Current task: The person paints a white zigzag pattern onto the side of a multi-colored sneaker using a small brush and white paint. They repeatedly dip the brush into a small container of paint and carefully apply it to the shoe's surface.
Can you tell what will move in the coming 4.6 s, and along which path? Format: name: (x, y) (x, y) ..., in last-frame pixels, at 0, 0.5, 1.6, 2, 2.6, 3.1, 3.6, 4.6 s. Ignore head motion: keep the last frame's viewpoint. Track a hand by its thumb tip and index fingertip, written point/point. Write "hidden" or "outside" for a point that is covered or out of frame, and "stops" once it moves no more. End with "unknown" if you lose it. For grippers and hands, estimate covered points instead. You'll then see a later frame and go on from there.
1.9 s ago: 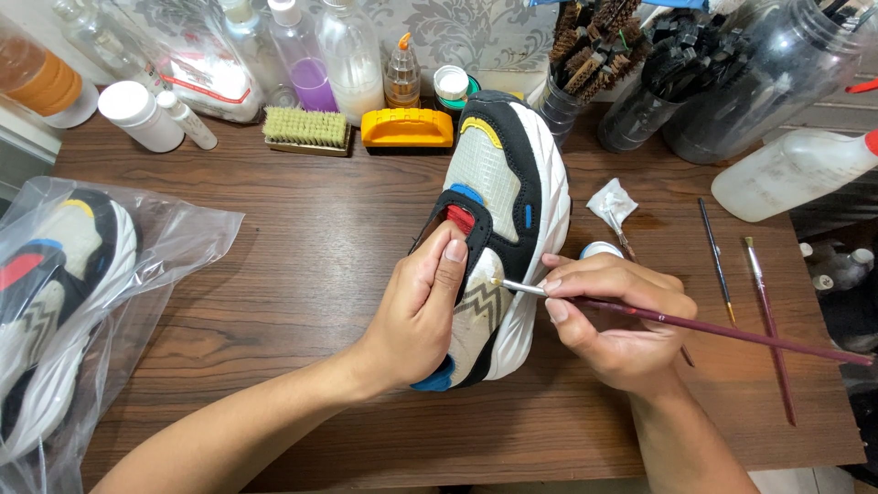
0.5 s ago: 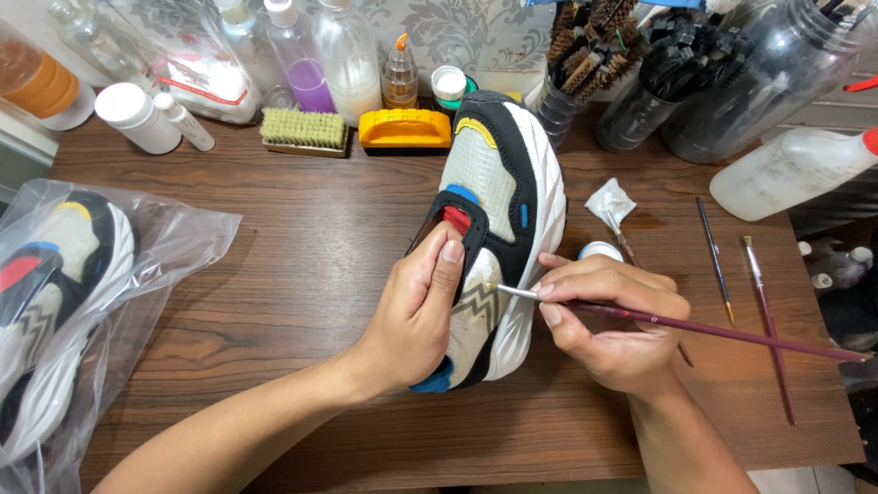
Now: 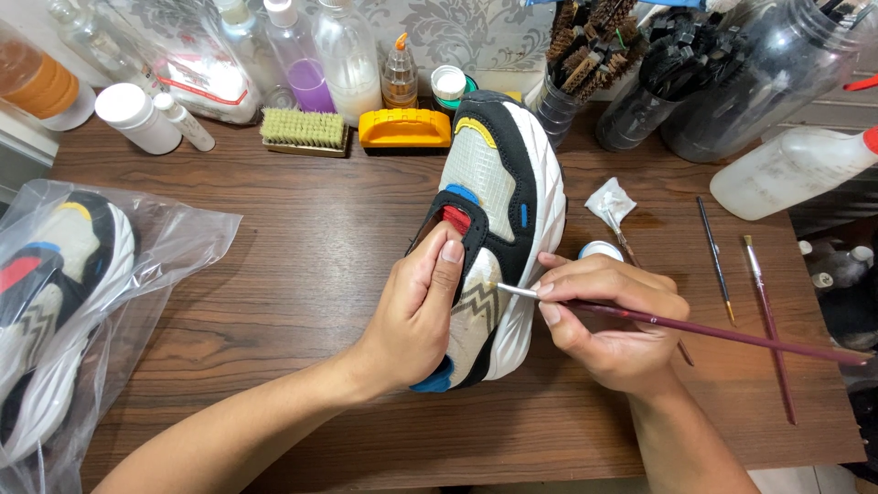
long maroon-handled paintbrush: (679, 324) (675, 333) (766, 327) (723, 303) (717, 299) (775, 318) (681, 296) (667, 303)
left hand: (452, 239)/(471, 279) (450, 240)/(470, 282) (451, 241)/(475, 280) (446, 244)/(467, 287) (448, 244)/(467, 288) (452, 242)/(476, 280) (452, 246)/(447, 291) (454, 248)/(448, 292)
right hand: (537, 305)/(542, 300) (536, 298)/(545, 294) (664, 275)/(670, 282) (641, 272)/(643, 269) (635, 273)/(635, 267) (665, 262)/(670, 265) (559, 288)/(571, 287) (536, 290)/(550, 291)

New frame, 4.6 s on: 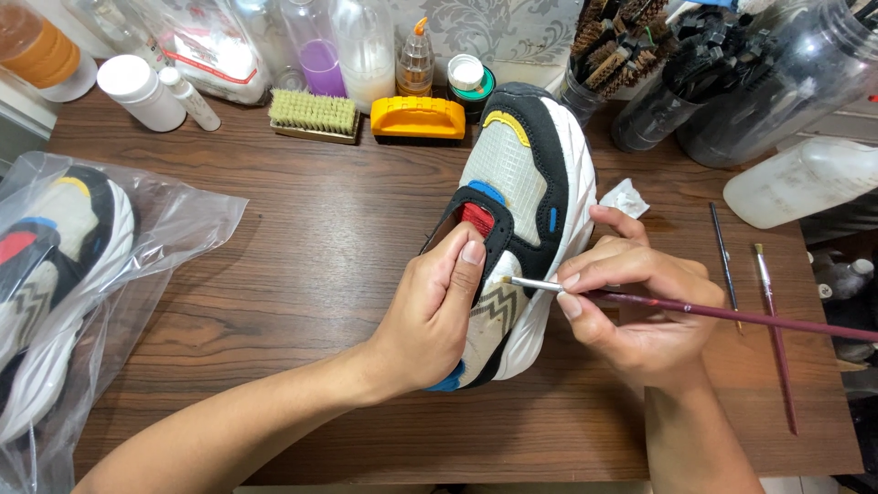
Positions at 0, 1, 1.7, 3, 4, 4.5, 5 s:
long maroon-handled paintbrush: (700, 310) (693, 311) (703, 307) (526, 408) (548, 393) (659, 395) (707, 320)
right hand: (560, 290)/(574, 292) (550, 293)/(564, 295) (560, 287)/(573, 289) (488, 354)/(478, 367) (542, 347)/(501, 339) (572, 339)/(580, 324) (557, 301)/(566, 295)

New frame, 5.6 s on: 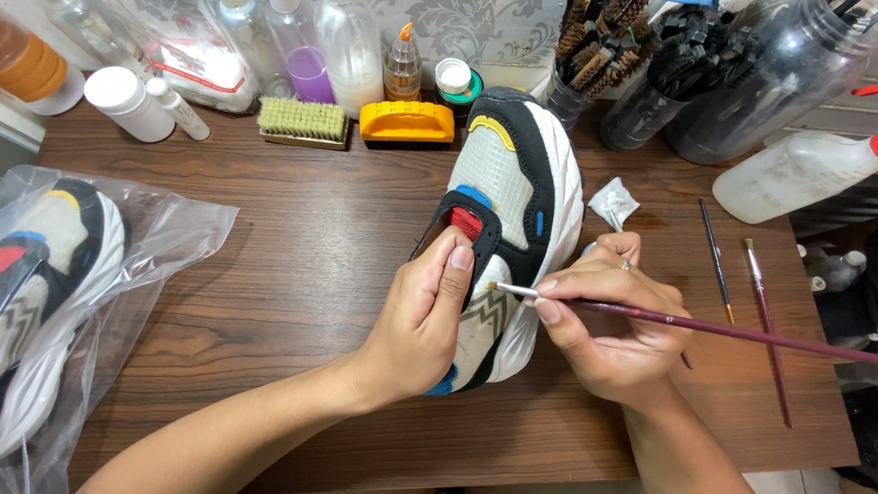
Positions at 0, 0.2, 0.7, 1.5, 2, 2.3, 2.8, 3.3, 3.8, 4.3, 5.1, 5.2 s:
long maroon-handled paintbrush: (687, 322) (682, 329) (680, 332) (692, 330) (687, 337) (683, 346) (683, 353) (680, 346) (690, 339) (690, 340) (570, 331) (569, 327)
right hand: (538, 299)/(546, 293) (530, 304)/(538, 298) (528, 303)/(536, 300) (542, 297)/(554, 299) (538, 295)/(550, 291) (535, 302)/(542, 297) (536, 300)/(542, 295) (530, 306)/(536, 301) (538, 298)/(548, 298) (541, 297)/(548, 294) (488, 319)/(559, 262) (490, 308)/(561, 255)

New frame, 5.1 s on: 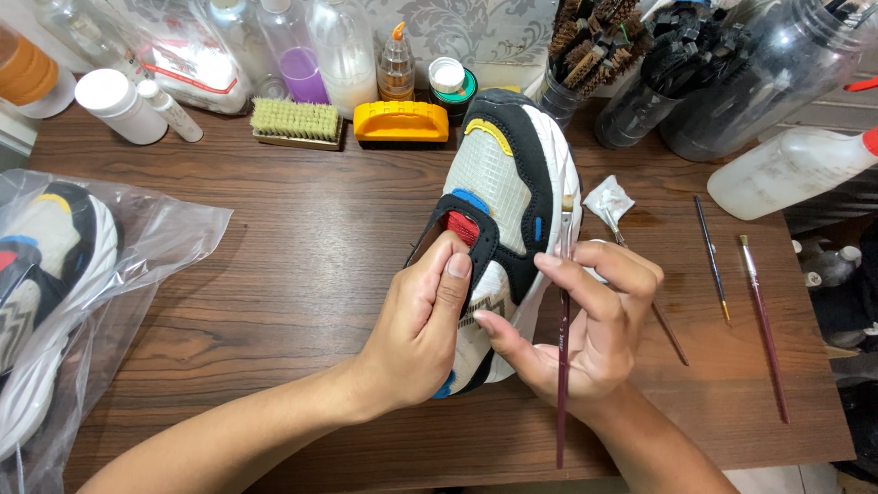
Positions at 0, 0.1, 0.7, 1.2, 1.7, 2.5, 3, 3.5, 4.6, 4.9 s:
multi-colored sneaker: (503, 246) (508, 248) (505, 247) (504, 246) (503, 246) (493, 240) (457, 233) (455, 230) (441, 227) (412, 247)
long maroon-handled paintbrush: (564, 329) (563, 326) (616, 374) (649, 380) (663, 386) (778, 325) (736, 301) (726, 296) (807, 333) (709, 419)
left hand: (462, 256)/(459, 296) (464, 259)/(459, 301) (461, 255)/(458, 299) (461, 256)/(457, 297) (462, 256)/(459, 296) (456, 228)/(481, 247) (433, 239)/(448, 234) (432, 244)/(444, 236) (446, 267)/(438, 265) (434, 309)/(430, 268)
right hand: (482, 319)/(551, 260) (484, 308)/(554, 254) (567, 321)/(585, 308) (545, 306)/(539, 304) (534, 316)/(527, 311) (685, 270)/(683, 270) (657, 271)/(648, 275) (650, 268)/(641, 271) (733, 268)/(744, 269) (610, 378)/(639, 356)

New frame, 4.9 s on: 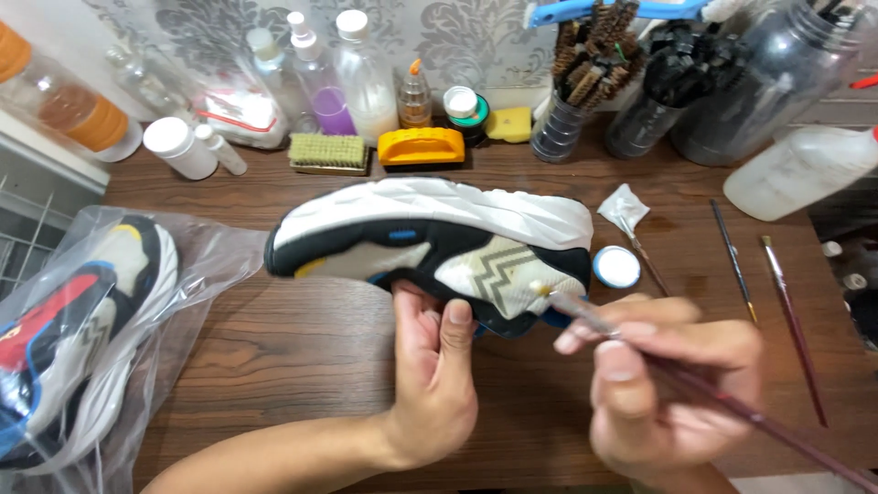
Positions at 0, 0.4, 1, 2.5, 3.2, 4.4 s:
multi-colored sneaker: (436, 251) (439, 282) (439, 269) stops
long maroon-handled paintbrush: (707, 392) (621, 373) (704, 295) (573, 352) (559, 358) (546, 363)
left hand: (457, 305)/(452, 270) (453, 326)/(450, 311) (452, 309)/(435, 283) (394, 257)/(438, 231) stops
right hand: (615, 358)/(643, 340) (577, 331)/(568, 308) (666, 267)/(714, 225) (520, 327)/(526, 325) (496, 326)/(510, 328) (484, 333)/(497, 335)

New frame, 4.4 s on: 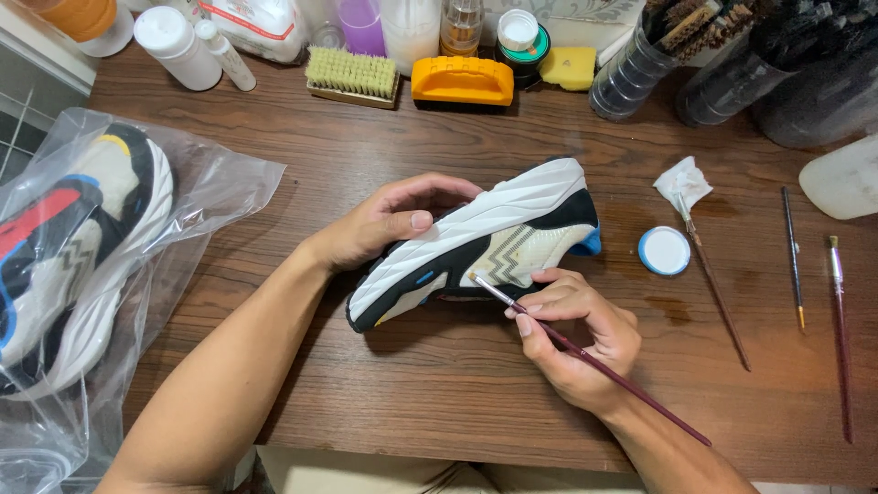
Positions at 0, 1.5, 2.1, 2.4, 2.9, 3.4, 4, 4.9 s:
long maroon-handled paintbrush: (590, 360) (588, 361) (588, 360) (589, 362) (588, 363) (592, 366) (589, 362) (821, 316)
right hand: (520, 317)/(535, 321) (515, 318)/(532, 325) (515, 318)/(530, 323) (511, 319)/(527, 326) (513, 321)/(527, 326) (514, 320)/(529, 328) (517, 319)/(534, 326) (734, 277)/(736, 273)

